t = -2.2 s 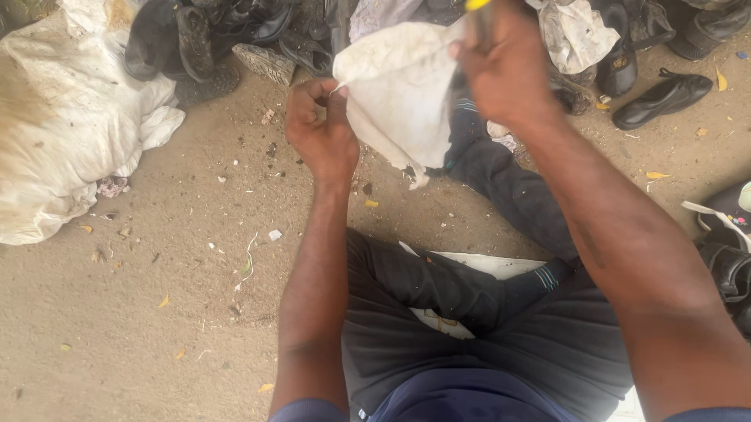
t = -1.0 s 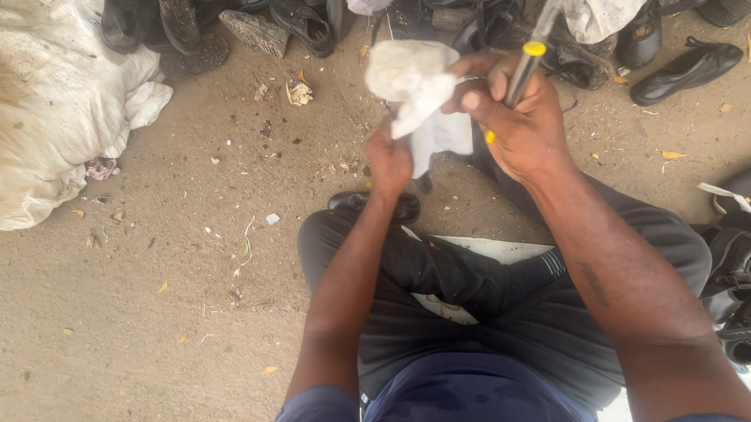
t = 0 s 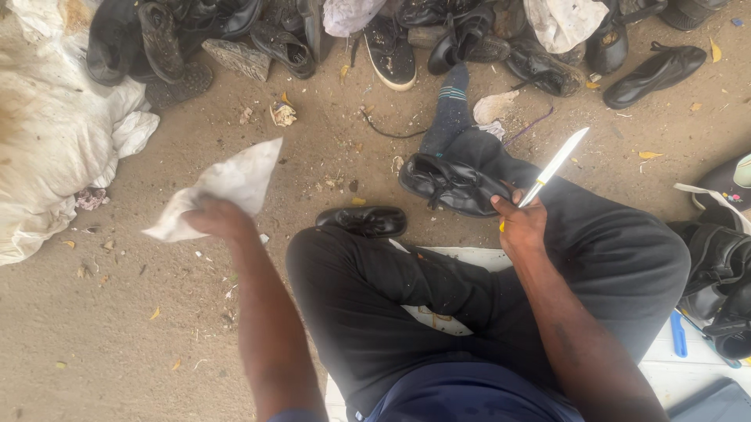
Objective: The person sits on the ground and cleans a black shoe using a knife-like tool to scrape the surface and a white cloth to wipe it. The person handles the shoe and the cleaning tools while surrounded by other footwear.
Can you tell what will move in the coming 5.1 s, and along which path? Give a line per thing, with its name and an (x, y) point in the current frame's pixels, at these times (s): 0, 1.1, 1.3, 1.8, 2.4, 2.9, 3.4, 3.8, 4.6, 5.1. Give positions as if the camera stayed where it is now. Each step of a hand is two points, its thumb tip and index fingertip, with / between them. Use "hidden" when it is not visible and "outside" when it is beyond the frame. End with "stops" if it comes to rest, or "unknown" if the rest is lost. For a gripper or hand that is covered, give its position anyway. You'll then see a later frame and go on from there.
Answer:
knife with yellow-trimmed handle: (540, 183) outside outside (548, 228) (493, 237) (480, 235) (477, 243) (471, 239) (433, 180) (438, 184)
black leather shoe: (455, 185) (433, 201) (422, 191) (432, 191) (428, 163) (432, 172) (425, 154) (422, 153) (419, 152) (419, 148)
left hand: (195, 195)/(198, 192) (408, 213)/(406, 190) (402, 218)/(389, 194) (413, 209)/(403, 191) (414, 182)/(410, 183) (409, 189)/(407, 183) (414, 183)/(413, 172) (418, 183)/(413, 177) (412, 178)/(413, 172) (416, 176)/(416, 171)
right hand: (494, 200)/(515, 200) (661, 193)/(669, 195) (723, 190)/(721, 194) (521, 243)/(515, 249) (490, 259)/(490, 279) (486, 262)/(498, 248) (484, 265)/(493, 245) (478, 263)/(483, 248) (442, 196)/(444, 179) (448, 203)/(453, 193)

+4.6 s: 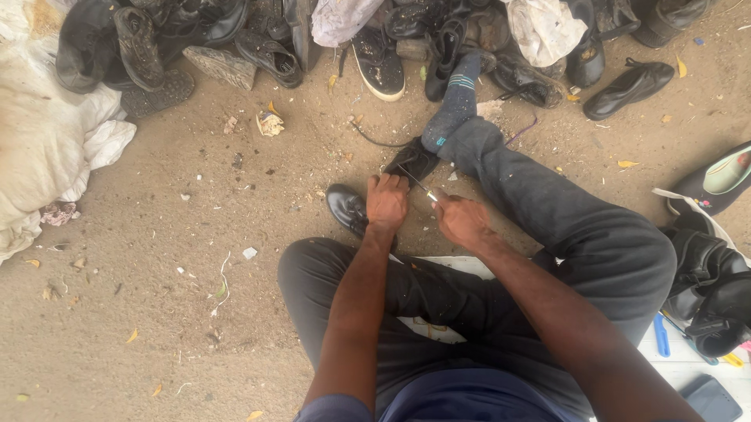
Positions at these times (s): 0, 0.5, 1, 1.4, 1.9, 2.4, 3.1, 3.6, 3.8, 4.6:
knife with yellow-trimmed handle: (426, 191) (431, 194) (430, 201) (431, 200) (427, 196) (432, 200) (458, 229) (453, 226) (450, 227) (458, 234)
black leather shoe: (410, 164) (410, 160) (412, 163) (413, 161) (415, 164) (423, 165) (440, 177) (447, 179) (448, 177) (460, 186)
left hand: (404, 190)/(404, 184) (408, 187)/(408, 183) (408, 185)/(406, 180) (408, 184)/(405, 179) (410, 186)/(407, 179) (421, 191)/(418, 183) (444, 195)/(442, 189) (449, 192)/(449, 188) (445, 189)/(443, 186) (445, 204)/(447, 203)
right hand: (436, 206)/(436, 190) (442, 212)/(444, 203) (439, 216)/(443, 205) (438, 214)/(443, 208) (434, 207)/(436, 216) (438, 209)/(435, 217) (461, 246)/(464, 246) (454, 232)/(452, 231) (449, 237)/(447, 234) (457, 247)/(452, 248)

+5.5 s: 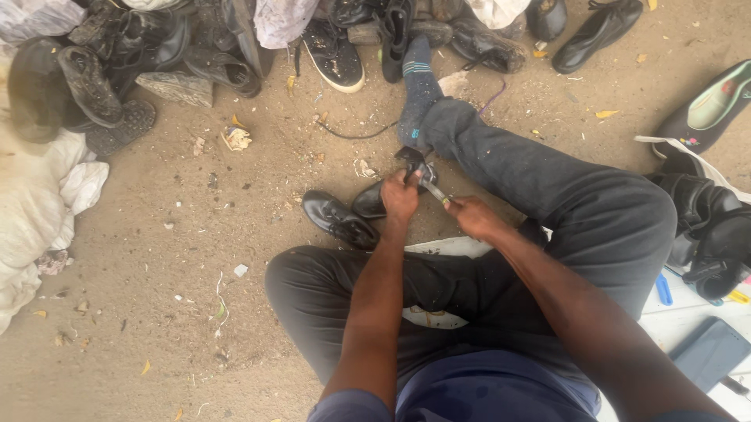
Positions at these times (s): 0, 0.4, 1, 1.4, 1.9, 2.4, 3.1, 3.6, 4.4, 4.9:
knife with yellow-trimmed handle: (437, 193) (432, 202) (428, 183) (434, 200) (420, 181) (418, 220) (441, 205) (432, 217) (422, 216) (426, 179)
black leather shoe: (393, 188) (394, 188) (397, 175) (398, 183) (398, 183) (397, 184) (406, 166) (417, 176) (421, 178) (413, 186)
left hand: (422, 175)/(416, 177) (415, 170)/(414, 177) (407, 153)/(405, 158) (385, 157)/(387, 154) (382, 160)/(383, 154) (365, 158)/(373, 160) (424, 161)/(403, 163) (409, 156)/(403, 170) (385, 161)/(397, 169) (410, 169)/(383, 142)
right hand: (451, 207)/(450, 212) (439, 216)/(441, 228) (433, 189)/(434, 194) (441, 210)/(445, 209) (425, 192)/(429, 194) (425, 231)/(429, 238) (447, 209)/(451, 215) (432, 223)/(438, 227) (410, 214)/(414, 219) (433, 197)/(435, 177)

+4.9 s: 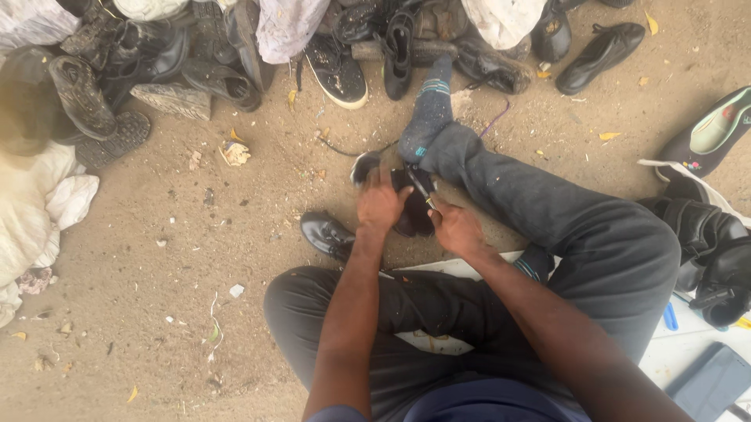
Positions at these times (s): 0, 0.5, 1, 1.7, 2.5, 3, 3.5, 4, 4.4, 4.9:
knife with yellow-trimmed handle: (425, 196) (418, 185) (420, 222) (447, 241) (445, 212) (425, 214) (430, 194) (520, 167) (608, 141) (502, 177)
black leather shoe: (411, 202) (410, 201) (414, 200) (420, 197) (420, 197) (420, 197) (420, 197) (420, 197) (427, 192) (391, 252)
black shoe upper: hidden hidden hidden (378, 247) (369, 223) (364, 197) (395, 234) outside hidden hidden
left hand: (408, 185)/(380, 157) (401, 182)/(390, 173) (394, 187)/(382, 181) (395, 231)/(386, 231) (375, 206)/(358, 209) (415, 182)/(391, 172) (392, 224)/(383, 216) (381, 223)/(379, 216) (422, 197)/(405, 195) (367, 247)/(362, 243)
right hand: (431, 214)/(433, 193) (424, 199)/(426, 184) (430, 234)/(428, 221) (465, 247)/(456, 239) (457, 226)/(455, 220) (441, 225)/(434, 213) (427, 231)/(429, 209) (559, 158)/(570, 142) (589, 161)/(593, 145) (494, 197)/(493, 187)

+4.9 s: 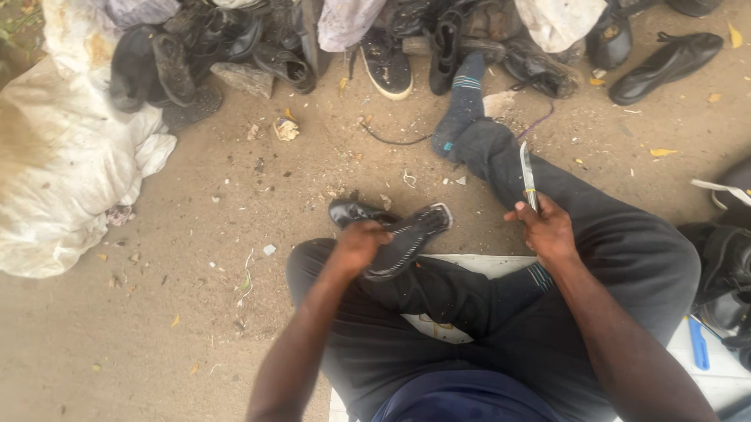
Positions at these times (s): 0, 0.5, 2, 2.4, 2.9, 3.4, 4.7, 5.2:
knife with yellow-trimmed handle: (529, 185) (496, 190) (422, 200) (429, 212) (430, 211) (430, 220) (440, 224) (464, 226)
black leather shoe: (358, 215) (358, 215) (408, 182) (407, 182) (398, 177) (403, 180) (424, 182) (441, 186)
left hand: (386, 233)/(383, 230) (319, 170)/(314, 175) (407, 204)/(398, 190) (407, 207)/(396, 189) (414, 203)/(409, 197) (409, 203)/(406, 200) (427, 209)/(427, 212) (449, 214)/(449, 210)
right hand: (517, 203)/(520, 194) (490, 212)/(490, 206) (434, 217)/(436, 207) (445, 230)/(447, 220) (445, 235)/(449, 219) (441, 241)/(443, 221) (441, 236)/(442, 245) (462, 235)/(463, 235)

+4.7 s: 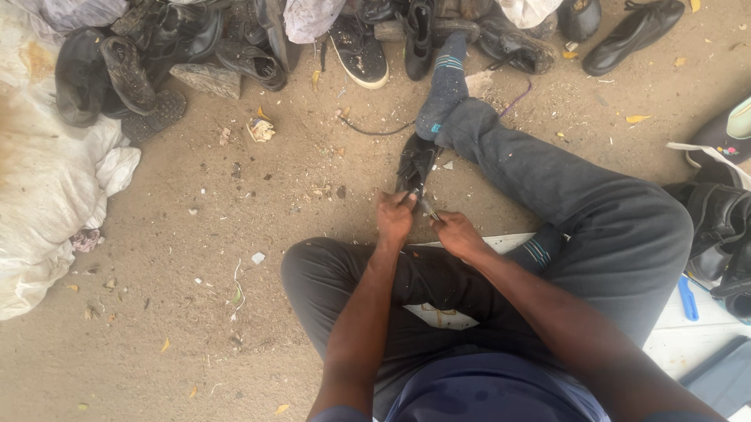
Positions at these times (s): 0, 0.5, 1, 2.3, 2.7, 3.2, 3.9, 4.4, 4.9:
knife with yellow-trimmed handle: (429, 210) (455, 209) (459, 213) (461, 236) (471, 224) (470, 221) (457, 192) (441, 178) (435, 184)
black leather shoe: (414, 168) (429, 170) (437, 168) (451, 177) (449, 178) (449, 174) (397, 196) (394, 181) (398, 176)
left hand: (415, 195)/(415, 199) (438, 199)/(437, 195) (440, 193)/(441, 189) (440, 207)/(452, 203) (463, 211)/(461, 204) (470, 202)/(465, 193) (423, 166)/(416, 173) (413, 164)/(411, 159) (409, 154)/(413, 156)
right hand: (432, 223)/(433, 232) (454, 219)/(454, 220) (458, 224)/(463, 220) (454, 244)/(453, 246) (477, 234)/(478, 246) (474, 234)/(468, 247) (464, 202)/(467, 201) (448, 190)/(449, 189) (440, 197)/(443, 199)

